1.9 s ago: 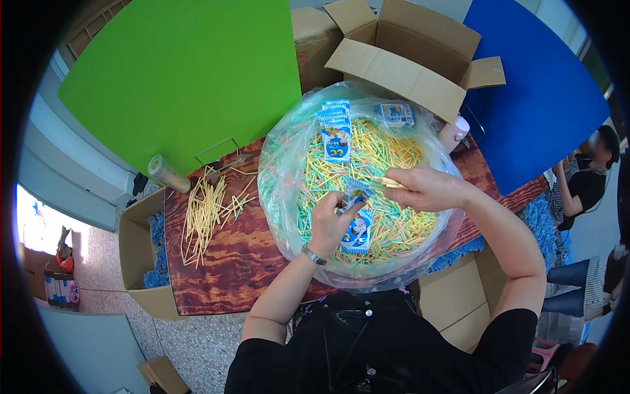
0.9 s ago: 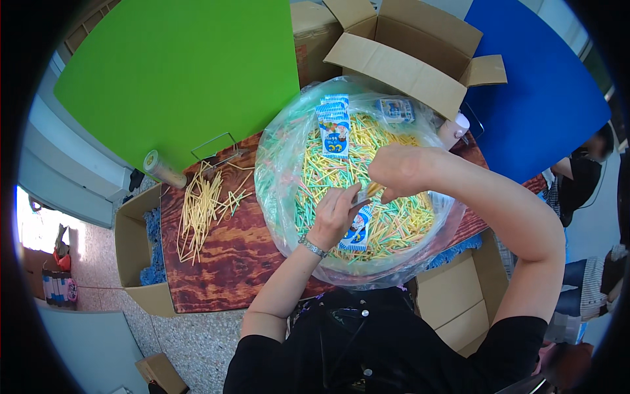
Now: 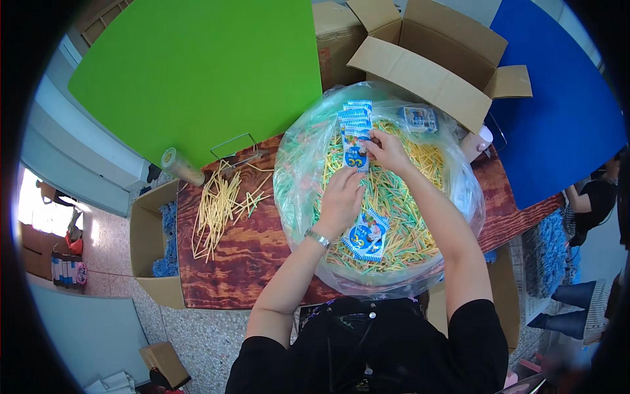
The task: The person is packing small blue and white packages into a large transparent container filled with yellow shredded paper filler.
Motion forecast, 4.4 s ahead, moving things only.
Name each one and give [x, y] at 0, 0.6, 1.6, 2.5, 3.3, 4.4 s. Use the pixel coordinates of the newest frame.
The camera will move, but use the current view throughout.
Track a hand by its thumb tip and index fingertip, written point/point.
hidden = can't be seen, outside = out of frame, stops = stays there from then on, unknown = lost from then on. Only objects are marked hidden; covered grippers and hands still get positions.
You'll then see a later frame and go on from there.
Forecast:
blue and white packet: [366, 233] [366, 225] [375, 213] [374, 217] [366, 187] [388, 193]
left hand: [364, 189]/[361, 171] [362, 191]/[360, 178] [372, 219]/[358, 223] [372, 224]/[358, 227] [367, 185]/[370, 186] [384, 185]/[389, 187]
right hand: [369, 145]/[366, 140] [379, 213]/[382, 207] [419, 154]/[422, 152] [390, 140]/[391, 138] [403, 175]/[403, 187] [378, 209]/[373, 212]

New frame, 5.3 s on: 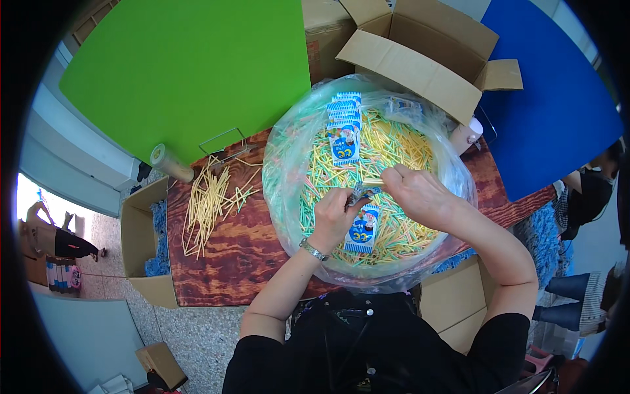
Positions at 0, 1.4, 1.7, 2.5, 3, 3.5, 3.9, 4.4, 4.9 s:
blue and white packet: [356, 196] [346, 148] stops
blue and white packet: [362, 227] [362, 227] [362, 227] [363, 213] [366, 199] [354, 189] [352, 187] stops
bunch of yellow candy straws: hidden hidden hidden hidden hidden hidden [381, 133] [400, 141] [372, 173]
left hand: [366, 201]/[353, 195] [349, 186]/[347, 168] [347, 178]/[348, 163] [362, 212]/[356, 201] [361, 206]/[353, 210] [355, 199]/[347, 204] [353, 197]/[344, 201] [353, 198]/[346, 197] [352, 193]/[342, 191]
right hand: [390, 190]/[397, 184] [355, 141]/[354, 132] [366, 191]/[369, 182] [381, 205]/[378, 199] [372, 198]/[373, 189] [382, 131]/[387, 128] [387, 137]/[389, 135] [399, 145]/[393, 150] [387, 182]/[392, 176]

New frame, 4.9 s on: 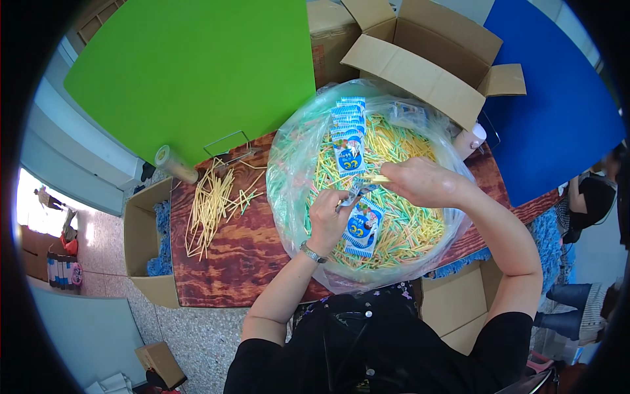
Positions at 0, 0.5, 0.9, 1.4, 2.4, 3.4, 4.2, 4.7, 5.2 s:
blue and white packet: [351, 195] [350, 197] [360, 196] [361, 178] [347, 152] stops
blue and white packet: [362, 225] [362, 225] [362, 225] [362, 225] [362, 225] [366, 212] [369, 189] [358, 189] [356, 188]
left hand: [355, 199]/[345, 196] [351, 201]/[344, 198] [354, 204]/[354, 194] [354, 188]/[360, 182] [351, 186]/[349, 170] [363, 217]/[351, 211] [366, 201]/[358, 201] [357, 201]/[351, 198] [355, 200]/[348, 197]
right hand: [389, 188]/[394, 182] [394, 189]/[392, 184] [389, 192]/[390, 185] [378, 179]/[367, 154] [364, 178]/[365, 169] [377, 198]/[377, 191] [375, 188]/[371, 176] [386, 143]/[391, 138] [390, 142]/[396, 140]

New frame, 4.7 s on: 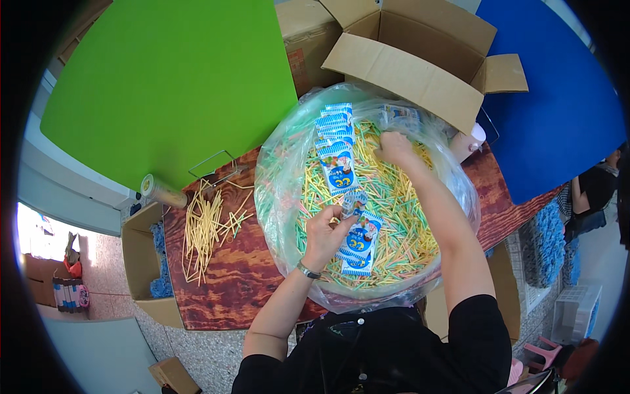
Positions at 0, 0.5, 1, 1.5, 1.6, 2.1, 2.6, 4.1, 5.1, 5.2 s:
blue and white packet: [351, 207] [349, 206] [350, 208] [355, 213] [356, 213] [360, 204] [339, 171] [339, 181] hidden hidden
blue and white packet: [361, 234] [361, 234] [361, 234] [361, 234] [361, 234] [361, 234] [361, 234] [356, 219] [363, 189] [375, 198]
bunch of yellow candy straws: hidden [380, 143] [393, 173] [373, 209] [372, 207] hidden hidden hidden hidden hidden
left hand: [351, 219]/[344, 216] [349, 218]/[341, 215] [351, 216]/[340, 208] [352, 220]/[345, 210] [354, 220]/[348, 209] [359, 221]/[348, 198] [343, 209]/[348, 192] [356, 225]/[345, 229] [367, 200]/[369, 194] [375, 203]/[378, 197]
right hand: [378, 149]/[384, 142] [384, 146]/[390, 144] [394, 187]/[392, 190] [401, 207]/[398, 202] [400, 206]/[397, 202] [374, 209]/[362, 188] [352, 167]/[351, 157] [377, 151]/[383, 145] [392, 207]/[393, 215] [388, 216]/[386, 222]

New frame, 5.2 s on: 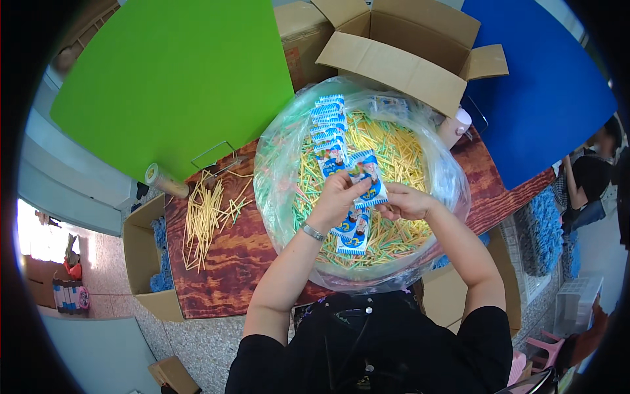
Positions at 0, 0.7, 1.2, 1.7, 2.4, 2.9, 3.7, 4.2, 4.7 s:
blue and white packet: [366, 179] [356, 203] [351, 210] [353, 209] [347, 209] [351, 211] [332, 167] [337, 166] [337, 166]
blue and white packet: hidden hidden hidden [351, 232] [351, 232] [351, 232] [351, 232] [350, 215] [368, 211]
bunch of yellow candy straws: [384, 180] [387, 178] [366, 184] [382, 189] [371, 200] [366, 203] hidden hidden hidden
left hand: [365, 182]/[368, 177] [359, 208]/[349, 209] [355, 211]/[359, 208] [350, 211]/[348, 209] [343, 213]/[343, 206] [356, 210]/[355, 202] [343, 196]/[345, 185] [343, 194]/[343, 184] [363, 209]/[359, 212]
right hand: [379, 195]/[377, 202] [390, 191]/[394, 186] [369, 198]/[369, 187] [380, 203]/[385, 196] [383, 206]/[391, 195] [377, 212]/[376, 190] [341, 157]/[345, 150] [361, 206]/[367, 201] [371, 199]/[372, 196]

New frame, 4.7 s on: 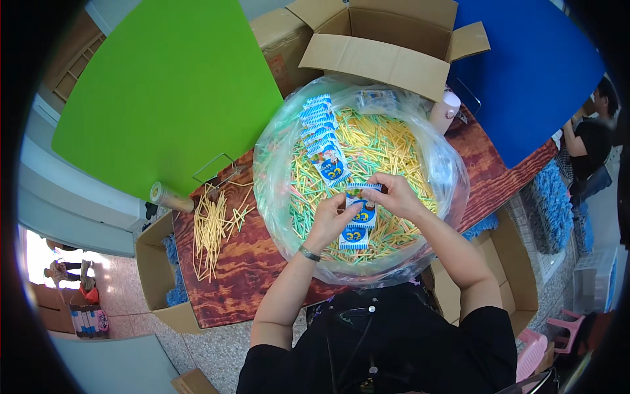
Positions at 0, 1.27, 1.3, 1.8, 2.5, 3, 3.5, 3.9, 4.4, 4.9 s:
blue and white packet: [361, 205] [352, 202] [350, 203] [339, 180] [345, 202] [347, 203] [349, 189] [330, 169] stops
blue and white packet: hidden hidden hidden [352, 228] [352, 228] [352, 228] [352, 228] [352, 228] [352, 228] [348, 209]
bunch of yellow candy straws: hidden [367, 124] [367, 124] [382, 176] [377, 193] [374, 195] hidden hidden hidden hidden
left hand: [360, 204]/[357, 207] [355, 212]/[346, 216] [353, 211]/[346, 214] [349, 192]/[350, 180] [348, 203]/[340, 202] [339, 211]/[343, 202] [346, 204]/[344, 199] [329, 196]/[322, 181] [337, 197]/[338, 183] [344, 208]/[337, 196]
right hand: [366, 193]/[367, 190] [373, 133]/[377, 130] [373, 135]/[377, 131] [383, 183]/[378, 187] [386, 204]/[395, 197] [387, 202]/[402, 198] [371, 198]/[347, 162] [335, 165]/[335, 157] [361, 210]/[367, 201] [362, 203]/[363, 193]

